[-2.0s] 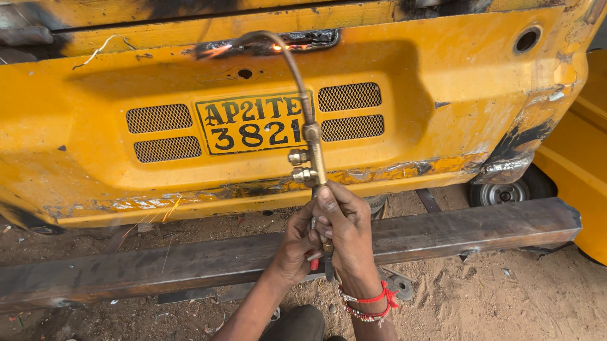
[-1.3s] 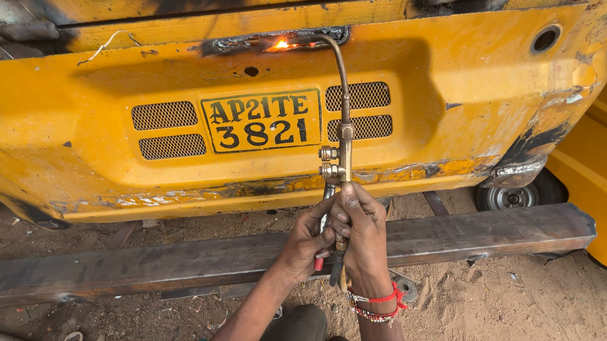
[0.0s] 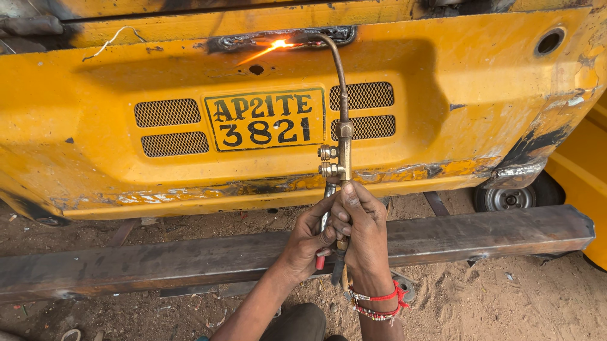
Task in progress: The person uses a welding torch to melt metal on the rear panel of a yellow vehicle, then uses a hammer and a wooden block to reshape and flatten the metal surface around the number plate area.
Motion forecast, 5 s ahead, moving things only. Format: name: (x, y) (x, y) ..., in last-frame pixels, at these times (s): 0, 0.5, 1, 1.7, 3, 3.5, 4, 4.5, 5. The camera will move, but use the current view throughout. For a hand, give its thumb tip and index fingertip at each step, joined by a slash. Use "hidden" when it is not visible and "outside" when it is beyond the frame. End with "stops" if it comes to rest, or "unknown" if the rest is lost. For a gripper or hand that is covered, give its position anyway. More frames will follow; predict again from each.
brass welding torch: (345, 156) (346, 157) (342, 156) (340, 156) (337, 156) (334, 155) stops
right hand: (349, 186)/(331, 181) (349, 188)/(333, 185) (346, 187)/(328, 180) (344, 186)/(328, 185) (342, 185)/(326, 184) (340, 185)/(325, 189) (338, 185)/(328, 196) stops

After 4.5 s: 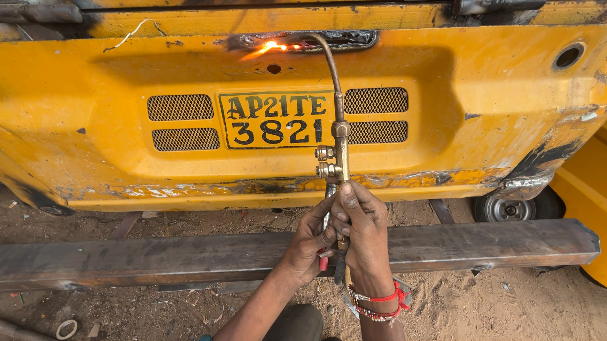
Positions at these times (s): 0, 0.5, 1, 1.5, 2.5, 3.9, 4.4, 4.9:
right hand: (347, 187)/(334, 196) (346, 187)/(337, 199) (345, 187)/(333, 194) (344, 187)/(331, 192) (341, 185)/(326, 186) (338, 184)/(326, 191) stops

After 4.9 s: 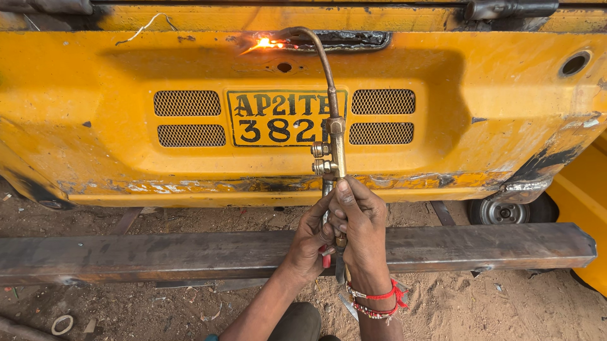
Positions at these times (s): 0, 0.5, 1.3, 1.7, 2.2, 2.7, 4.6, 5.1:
brass welding torch: (338, 152) (350, 157) (343, 156) (339, 173) (349, 176) (385, 227) hidden hidden
yellow panel with number plate: (290, 119) (290, 119) (290, 119) (292, 123) (288, 121) (284, 117) hidden (270, 153)
metal socket wrench with red end: (325, 216) (330, 219) (329, 219) (331, 227) (226, 222) outside hidden hidden
left hand: (329, 230)/(339, 194) (332, 231)/(342, 196) (333, 231)/(340, 195) (337, 240)/(347, 204) (242, 206)/(234, 190) (83, 80)/(46, 43) unknown
right hand: (341, 184)/(330, 192) (347, 189)/(337, 198) (345, 192)/(334, 201) (350, 205)/(340, 204) (362, 212)/(353, 196) (391, 258)/(384, 244) outside outside

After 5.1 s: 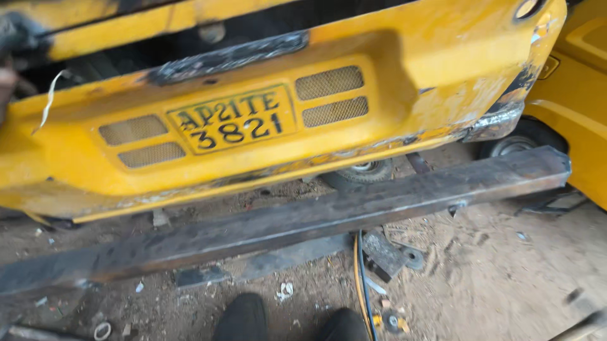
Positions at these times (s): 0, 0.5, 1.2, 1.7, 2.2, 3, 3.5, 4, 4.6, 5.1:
yellow panel with number plate: (235, 121) (234, 134) (229, 151) (230, 150) (231, 149) (195, 150) (202, 146) (204, 139) (219, 145) (239, 151)
metal socket wrench with red end: hidden (45, 127) (58, 220) (52, 231) (44, 243) (44, 218) (70, 212) (66, 210) (51, 217) (69, 229)
wooden-handled hammer: (580, 328) (473, 78) (499, 167) (435, 243) (386, 300) hidden hidden hidden (370, 241) outside
left hand: (52, 107)/(58, 109) (66, 181)/(63, 137) (75, 238)/(74, 214) unknown
right hand: (444, 272)/(447, 260) (491, 156)/(506, 109) (420, 283)/(412, 232) unknown

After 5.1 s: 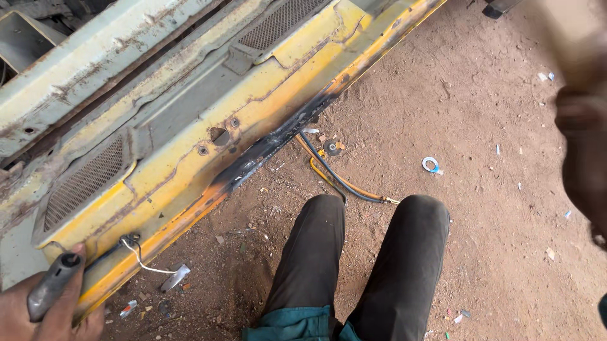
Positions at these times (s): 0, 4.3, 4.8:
metal socket wrench with red end: (52, 286) outside (181, 337)
left hand: (92, 302)/(88, 253) (195, 335)/(167, 339) outside

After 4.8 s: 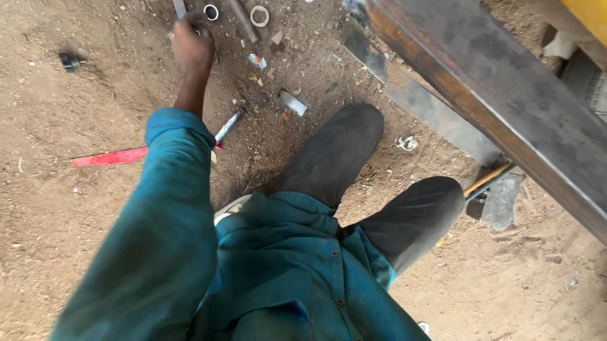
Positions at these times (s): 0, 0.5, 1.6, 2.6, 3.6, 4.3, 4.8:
small black knob: (69, 63) (59, 50) hidden hidden hidden hidden hidden
left hand: (205, 26)/(200, 16) outside unknown

